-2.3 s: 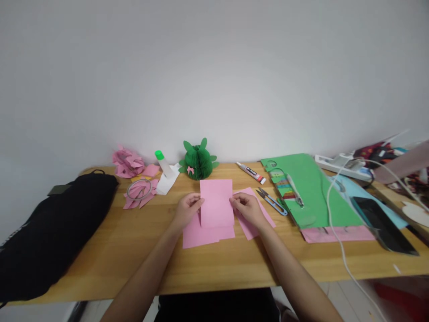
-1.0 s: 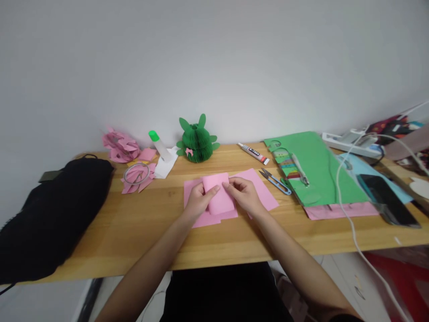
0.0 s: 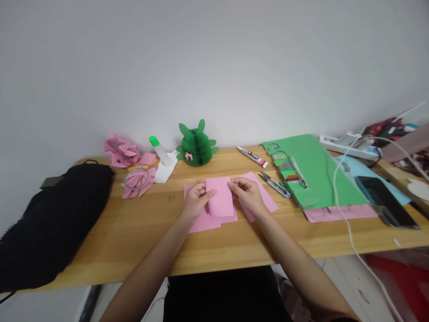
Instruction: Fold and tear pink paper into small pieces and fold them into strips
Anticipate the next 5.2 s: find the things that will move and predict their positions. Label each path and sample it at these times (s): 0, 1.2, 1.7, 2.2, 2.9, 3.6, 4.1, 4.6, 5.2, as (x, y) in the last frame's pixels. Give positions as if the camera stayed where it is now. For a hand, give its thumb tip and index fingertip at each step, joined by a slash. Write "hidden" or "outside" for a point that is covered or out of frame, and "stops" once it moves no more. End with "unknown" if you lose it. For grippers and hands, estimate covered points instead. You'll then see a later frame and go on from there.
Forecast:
pink paper sheet: (220, 197) (287, 149) (272, 162) (270, 162) (270, 162) (272, 162) (277, 160) (297, 161) (293, 161)
pink paper sheet: (202, 214) (202, 214) (203, 209) (199, 213) (197, 213) (198, 212) (196, 212) (190, 206) (190, 206)
left hand: (218, 191)/(215, 186) (197, 182)/(201, 179) (200, 228)/(194, 203) (193, 232)/(187, 208) (192, 231)/(189, 210) (192, 231)/(191, 211) (187, 224)/(185, 212) (182, 219)/(180, 208) (183, 214)/(183, 208)
right hand: (228, 183)/(228, 186) (273, 149)/(275, 153) (268, 152)/(262, 158) (269, 152)/(260, 156) (263, 156)/(265, 150) (266, 157)/(266, 153) (270, 156)/(270, 156) (283, 155)/(286, 159) (278, 157)/(284, 159)

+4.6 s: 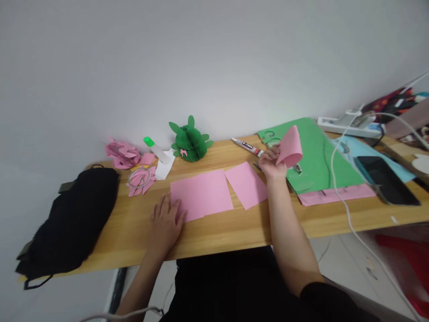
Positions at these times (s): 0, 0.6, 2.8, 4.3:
pink paper sheet: (290, 148) (286, 147) (239, 159) (220, 169)
left hand: (182, 211)/(181, 202) (183, 207)/(184, 201) (214, 163)/(217, 166) (214, 165)/(212, 170)
right hand: (276, 143)/(278, 146) (271, 145)/(277, 147) (245, 146)/(242, 144) (229, 154)/(230, 163)

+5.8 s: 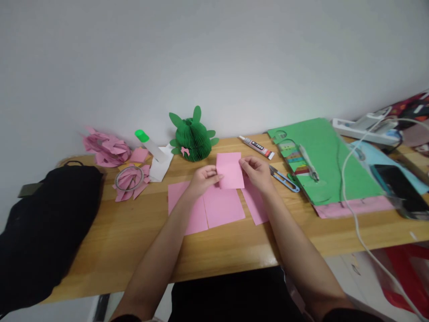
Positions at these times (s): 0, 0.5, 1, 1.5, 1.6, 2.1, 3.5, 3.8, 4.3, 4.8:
left hand: (227, 177)/(222, 172) (226, 177)/(222, 172) (226, 177)/(221, 172) (226, 177)/(221, 173) (226, 177)/(221, 173) (226, 177)/(221, 173) (220, 168)/(217, 173) stops
right hand: (239, 160)/(240, 165) (238, 160)/(240, 166) (238, 160)/(239, 166) (238, 160)/(239, 165) (238, 160)/(239, 165) (238, 160)/(239, 166) (231, 169)/(237, 176) (230, 170)/(236, 176) (231, 170)/(237, 177) (233, 165)/(233, 170)

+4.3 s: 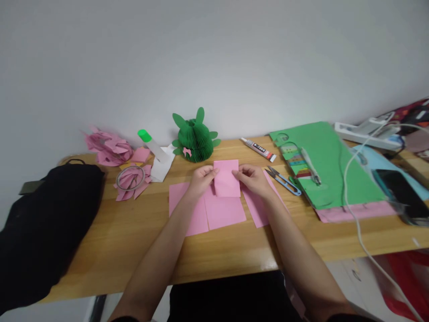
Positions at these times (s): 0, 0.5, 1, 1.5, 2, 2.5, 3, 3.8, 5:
pink paper sheet: (227, 178) (227, 180) (234, 195) (248, 246) (242, 228) (242, 225) (240, 228) (224, 204) (230, 175)
left hand: (222, 169)/(219, 174) (222, 169)/(217, 176) (219, 165)/(221, 170) (207, 185)/(219, 185) (210, 179)/(220, 176) (213, 180)/(223, 172) (195, 167)/(198, 172) (219, 172)/(218, 165) (202, 153)/(202, 152)
right hand: (232, 172)/(238, 178) (235, 167)/(234, 172) (253, 157)/(248, 168) (278, 174)/(274, 181) (272, 166)/(268, 172) (272, 165)/(266, 164) (275, 165)/(277, 162) (261, 164)/(264, 183) (278, 155)/(272, 169)

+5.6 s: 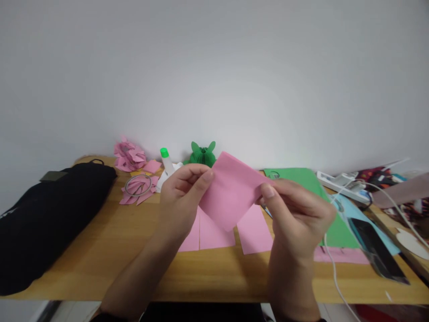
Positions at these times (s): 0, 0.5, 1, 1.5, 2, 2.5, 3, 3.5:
pink paper sheet: (230, 190) (226, 190) (226, 192) (234, 219) (229, 222) (215, 213) (223, 220) (230, 215)
left hand: (211, 172)/(210, 174) (207, 171)/(208, 173) (210, 172)/(212, 175) (231, 195)/(235, 201) (230, 200)/(234, 206) (216, 191)/(218, 199) (223, 196)/(225, 202) (217, 197)/(221, 205)
right hand: (263, 189)/(259, 193) (258, 188)/(254, 195) (254, 190)/(254, 200) (241, 194)/(238, 196) (241, 200)/(240, 204) (266, 184)/(267, 188) (241, 192)/(242, 198) (248, 191)/(249, 198)

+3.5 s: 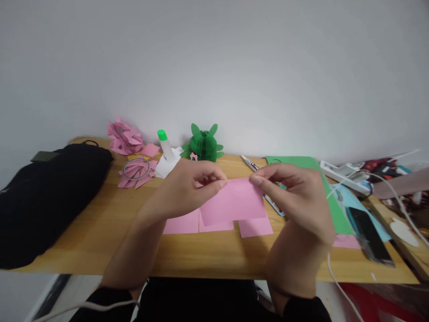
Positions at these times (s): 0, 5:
pink paper sheet: (232, 201) (319, 136)
pink paper sheet: (217, 226) (219, 208)
left hand: (218, 182)/(223, 191) (231, 237)/(240, 232)
right hand: (253, 177)/(253, 184) (358, 153)/(353, 156)

